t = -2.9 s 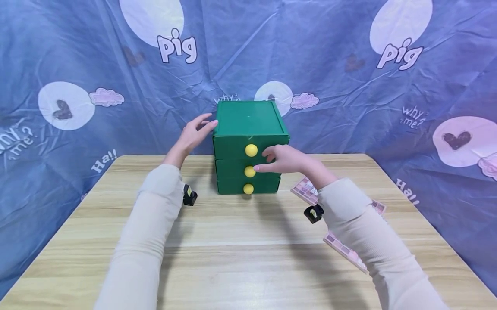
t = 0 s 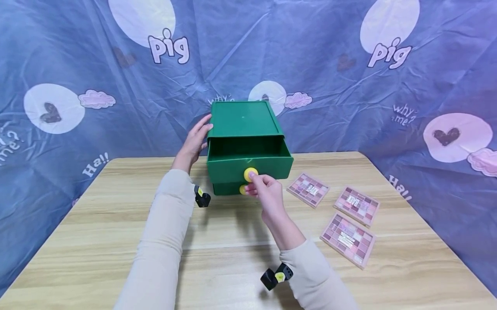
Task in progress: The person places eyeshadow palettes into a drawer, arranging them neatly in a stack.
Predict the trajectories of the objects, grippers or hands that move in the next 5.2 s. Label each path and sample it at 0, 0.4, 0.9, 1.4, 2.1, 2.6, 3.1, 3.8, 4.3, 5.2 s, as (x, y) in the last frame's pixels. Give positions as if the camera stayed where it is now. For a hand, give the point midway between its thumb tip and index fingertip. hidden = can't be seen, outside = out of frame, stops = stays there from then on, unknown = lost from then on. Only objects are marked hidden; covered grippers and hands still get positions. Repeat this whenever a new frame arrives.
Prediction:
green drawer with yellow knob: (249, 163) (250, 166) (250, 169) (251, 172) stops
right hand: (255, 179) (255, 186) (258, 192) (258, 198) (259, 202) (258, 205) (258, 204) (264, 217) (293, 213) (322, 193)

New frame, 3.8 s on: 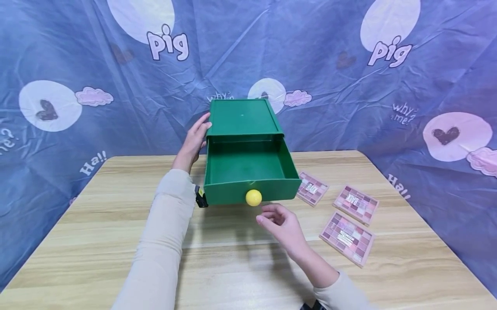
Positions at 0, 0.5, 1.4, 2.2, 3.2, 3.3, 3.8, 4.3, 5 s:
pink eyeshadow palette: (311, 188) (311, 188) (311, 188) (308, 187) (307, 190) (307, 191) (307, 185) (312, 175) (320, 152)
pink eyeshadow palette: (347, 239) (347, 239) (347, 239) (336, 230) (330, 234) stops
right hand: (264, 216) (293, 211) (322, 192) (323, 194) (324, 192) (324, 193) (326, 188) (336, 179) (348, 154)

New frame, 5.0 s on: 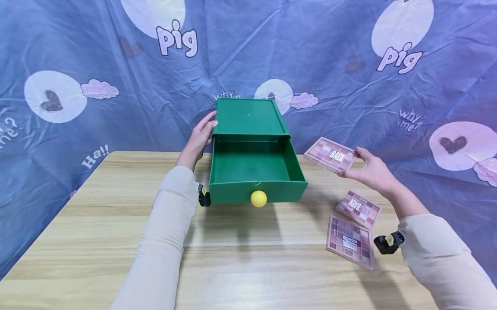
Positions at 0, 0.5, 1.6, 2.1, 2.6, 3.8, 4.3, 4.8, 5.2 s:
pink eyeshadow palette: (331, 156) (326, 141) (268, 139) (250, 152) (243, 161) (237, 170) stops
right hand: (356, 159) (352, 144) (295, 141) (276, 151) (267, 156) (258, 169) (259, 168) (259, 161) (272, 152)

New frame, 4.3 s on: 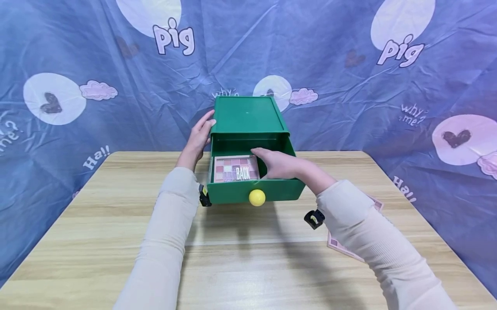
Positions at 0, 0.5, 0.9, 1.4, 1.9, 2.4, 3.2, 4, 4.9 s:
pink eyeshadow palette: (377, 205) (377, 205) (377, 205) (377, 205) (377, 205) (377, 205) (377, 205) (357, 204) (361, 207)
right hand: (257, 166) (258, 159) (270, 149) (299, 141) (330, 150) (350, 168) (366, 195) (370, 211) (379, 215)

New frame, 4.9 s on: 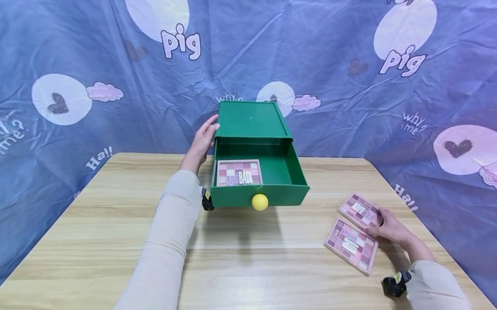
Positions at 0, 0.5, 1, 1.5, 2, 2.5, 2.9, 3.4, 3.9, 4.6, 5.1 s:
pink eyeshadow palette: (361, 213) (362, 211) (361, 208) (358, 192) (351, 177) (341, 161) (327, 150) (313, 141) (293, 137) (258, 149) (248, 158)
right hand: (380, 222) (382, 221) (382, 217) (378, 200) (374, 184) (363, 168) (348, 156) (333, 146) (312, 142) (277, 151) (266, 158)

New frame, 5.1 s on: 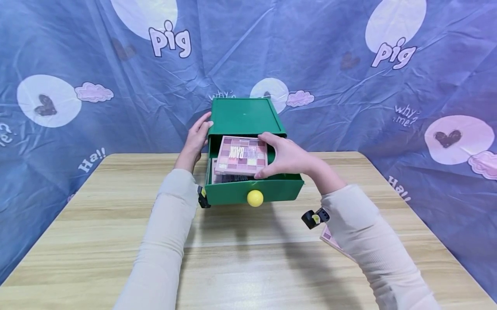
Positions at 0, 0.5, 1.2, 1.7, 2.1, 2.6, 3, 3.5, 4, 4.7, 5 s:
pink eyeshadow palette: (241, 156) (238, 164) (235, 167) stops
pink eyeshadow palette: (329, 239) (329, 239) (329, 239) (329, 239) (329, 239) (329, 239) (329, 239) (329, 239) (329, 239) (329, 239) (337, 231)
right hand: (260, 155) (254, 162) (252, 167) (253, 163) (252, 156) (264, 145) (288, 143) (316, 162) (336, 190) (357, 223) (360, 231)

